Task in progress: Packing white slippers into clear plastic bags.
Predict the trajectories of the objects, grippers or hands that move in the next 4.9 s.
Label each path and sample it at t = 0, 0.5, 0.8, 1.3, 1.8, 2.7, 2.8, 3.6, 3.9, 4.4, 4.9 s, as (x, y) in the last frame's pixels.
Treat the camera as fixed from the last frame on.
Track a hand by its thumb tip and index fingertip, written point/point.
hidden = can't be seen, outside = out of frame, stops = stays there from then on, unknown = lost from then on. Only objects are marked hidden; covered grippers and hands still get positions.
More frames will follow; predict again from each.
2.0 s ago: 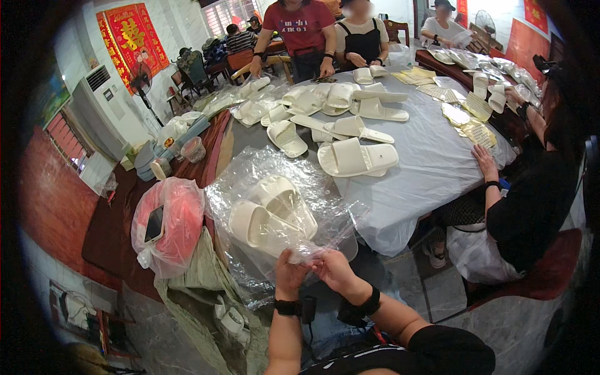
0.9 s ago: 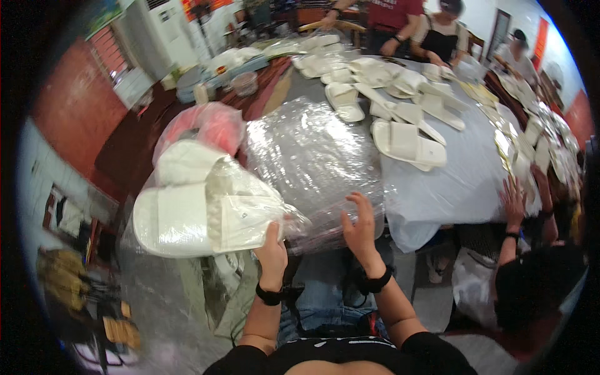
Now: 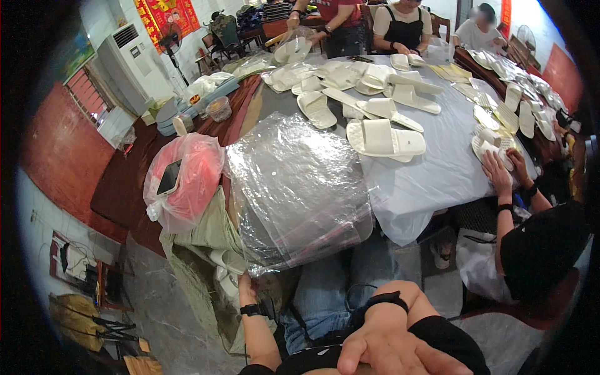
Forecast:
bagged pair of white slippers: (228, 272) (239, 291) stops
pair of white slippers: (384, 141) (384, 141) (384, 141) (384, 141) (383, 140) (358, 161) (357, 161) (315, 209) (346, 222) (324, 214) (352, 182)
left hand: (244, 269)/(244, 269) (258, 253)/(227, 251) (298, 224)/(283, 206) (314, 211)/(306, 196) (315, 211)/(305, 195) (316, 211)/(306, 196) (315, 211)/(306, 196) (316, 229)/(308, 217) (311, 231)/(305, 215) (291, 234)/(273, 219) (294, 235)/(278, 219)
right hand: outside outside outside outside (367, 124)/(395, 120) (346, 156)/(359, 139) (345, 156)/(353, 141) (321, 206)/(320, 200) (361, 219)/(353, 213) (358, 189)/(338, 189) (380, 162)/(362, 162)

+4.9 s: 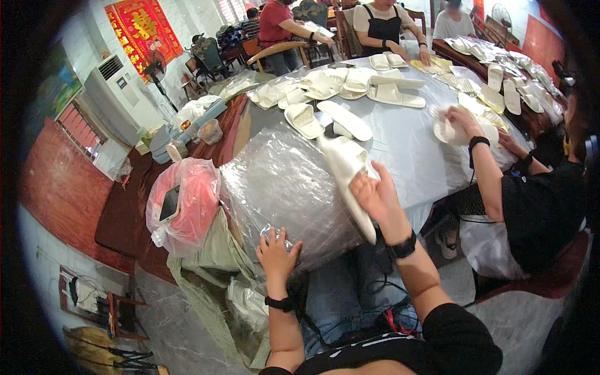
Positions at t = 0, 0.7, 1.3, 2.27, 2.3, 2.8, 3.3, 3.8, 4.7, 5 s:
pair of white slippers: (349, 186) (361, 260) (340, 225) (309, 200) (309, 197) (313, 188) (301, 183) (295, 187) (276, 186) (284, 189)
clear plastic bag: (286, 197) (287, 194) (303, 197) (301, 201) (301, 199) (305, 198) (299, 192) (293, 194) (278, 194) (283, 196)
left hand: (300, 244)/(282, 230) (284, 228)/(281, 225) (323, 245)/(327, 235) (298, 232)/(286, 219) (298, 233)/(287, 221) (301, 239)/(288, 218) (295, 224)/(298, 212) (298, 229)/(298, 219) (302, 234)/(303, 226) (291, 229)/(297, 219)
right hand: (373, 163)/(356, 165) (378, 244)/(363, 248) (348, 239)/(339, 217) (308, 195)/(306, 184) (306, 191)/(304, 181) (313, 205)/(316, 184) (315, 224)/(316, 211) (338, 227)/(338, 203) (292, 247)/(289, 222) (302, 243)/(292, 228)

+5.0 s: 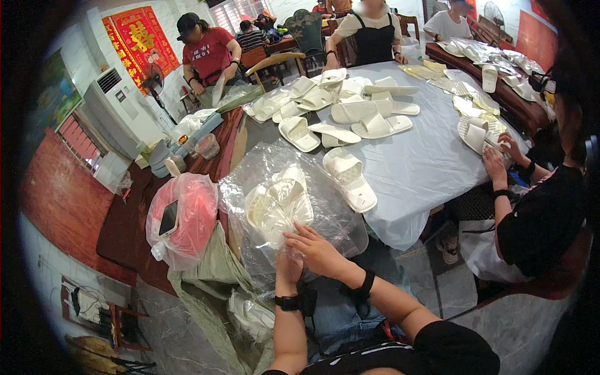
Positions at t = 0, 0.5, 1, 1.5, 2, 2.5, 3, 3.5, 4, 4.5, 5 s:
pair of white slippers: (278, 203) (272, 215) (259, 223) (256, 220) (258, 220) (262, 219) (267, 216) (261, 214) (238, 228) (205, 337) (226, 296)
clear plastic bag: (279, 210) (273, 221) (264, 227) (261, 224) (261, 224) (265, 223) (269, 220) (264, 218) (240, 230) (208, 335) (228, 299)
left hand: (288, 242)/(294, 233) (260, 248)/(292, 233) (287, 243)/(298, 234) (285, 242)/(297, 235) (292, 238)/(305, 230) (290, 241)/(307, 234) (291, 240)/(297, 253) (293, 235)/(296, 248) (303, 254)/(310, 264) (241, 310)/(254, 313) (261, 301)/(262, 301)
right hand: (299, 256)/(288, 241) (291, 259)/(285, 252) (302, 245)/(300, 244) (305, 265)/(289, 246) (307, 253)/(301, 241) (302, 249)/(302, 251) (302, 251)/(299, 251) (317, 232)/(318, 216) (307, 234)/(308, 217) (313, 229)/(314, 213) (314, 230)/(314, 214)

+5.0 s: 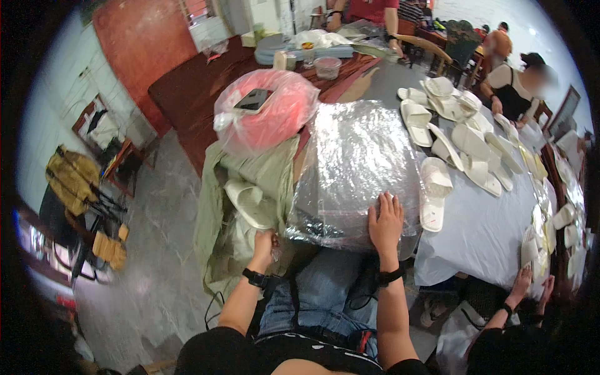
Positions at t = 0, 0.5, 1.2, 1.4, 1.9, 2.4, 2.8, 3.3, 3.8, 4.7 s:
pair of white slippers: (251, 204) (255, 228) stops
clear plastic bag: (252, 208) (255, 228) stops
white slipper: (434, 192) (434, 192) (434, 192) (434, 192) (437, 183) (436, 184) (454, 210) (487, 237) (533, 181) (386, 194)
white slipper: (445, 146) (445, 146) (445, 146) (445, 146) (445, 146) (445, 146) (445, 160) (454, 192) (444, 200) (426, 214)
left hand: (274, 229)/(274, 229) (262, 211)/(238, 204) (370, 204)/(369, 182) (370, 208)/(369, 192) (375, 214)/(374, 192) (376, 214)/(375, 193) (377, 213)/(376, 193) (377, 214)/(376, 194) (375, 214)/(374, 193) (371, 218)/(371, 196)
right hand: (374, 208)/(384, 195) (371, 209)/(382, 197) (368, 207)/(377, 194) (371, 209)/(377, 195) (414, 203)/(429, 189) (416, 202)/(434, 192) (435, 228)/(453, 219) (485, 252)/(477, 235) (531, 249)/(510, 172) (366, 219)/(386, 206)

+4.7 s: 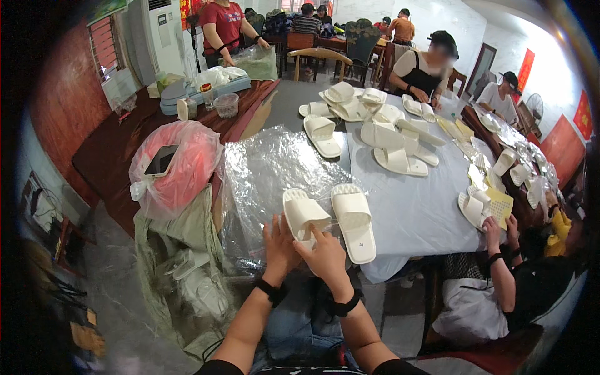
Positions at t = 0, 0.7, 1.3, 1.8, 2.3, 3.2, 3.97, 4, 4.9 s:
white slipper: (306, 217) (327, 224) (331, 293) (330, 303) (332, 293) (322, 273) (322, 303) (323, 304) (309, 266)
white slipper: (353, 221) (363, 216) (350, 258) (347, 267) (354, 261) (351, 252) (336, 268) (335, 269) (343, 250)
clear plastic bag: (281, 192) (281, 192) (281, 192) (293, 201) (316, 204) (293, 201) (289, 201) (290, 201) (295, 202)
left hand: (303, 241)/(296, 221) (301, 230)/(294, 215) (286, 244)/(284, 230) (274, 239)/(279, 223) (284, 234)/(288, 222) (290, 241)/(294, 225) (280, 240)/(280, 226) (281, 241)/(281, 227) (304, 251)/(309, 234)
right hand: (296, 245)/(311, 226) (337, 217)/(339, 216) (341, 300)/(334, 284) (329, 306)/(320, 288) (328, 295)/(329, 287) (326, 277)/(329, 272) (333, 301)/(323, 286) (333, 305)/(322, 290) (311, 269)/(318, 264)

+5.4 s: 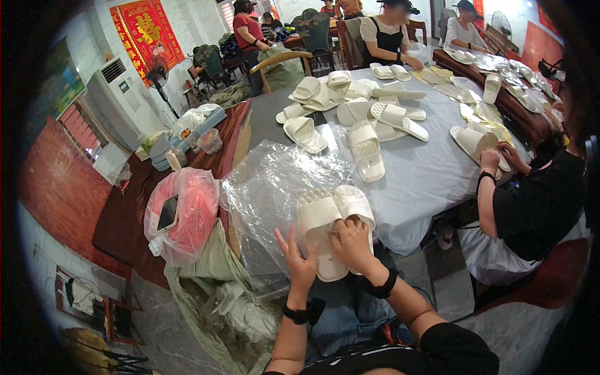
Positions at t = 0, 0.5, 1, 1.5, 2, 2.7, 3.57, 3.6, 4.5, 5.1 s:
white slipper: (322, 232) (314, 203) (308, 206) (301, 201) (301, 201) (301, 201) (301, 201) (301, 201) (292, 207) (288, 210)
white slipper: (355, 217) (349, 196) (346, 207) (349, 210) (344, 207) (339, 186) (339, 186) (339, 186) (322, 187) (315, 192)
clear plastic bag: (295, 204) (298, 203) (303, 205) (308, 206) (306, 207) (312, 205) (314, 202) (313, 202) (305, 200) (300, 203)
left hand: (311, 242)/(297, 224) (317, 242)/(304, 224) (307, 238)/(298, 228) (305, 239)/(305, 230) (296, 242)/(300, 232) (302, 243)/(308, 234) (289, 244)/(298, 245) (289, 244)/(298, 244) (310, 252)/(315, 242) (309, 250)/(323, 241)
right hand: (332, 235)/(337, 227) (318, 204)/(327, 194) (327, 241)/(321, 228) (321, 233)/(321, 226) (346, 246)/(341, 226) (320, 248)/(316, 238) (375, 219)/(376, 198) (378, 218)/(380, 198) (315, 257)/(310, 223) (321, 233)/(312, 218)

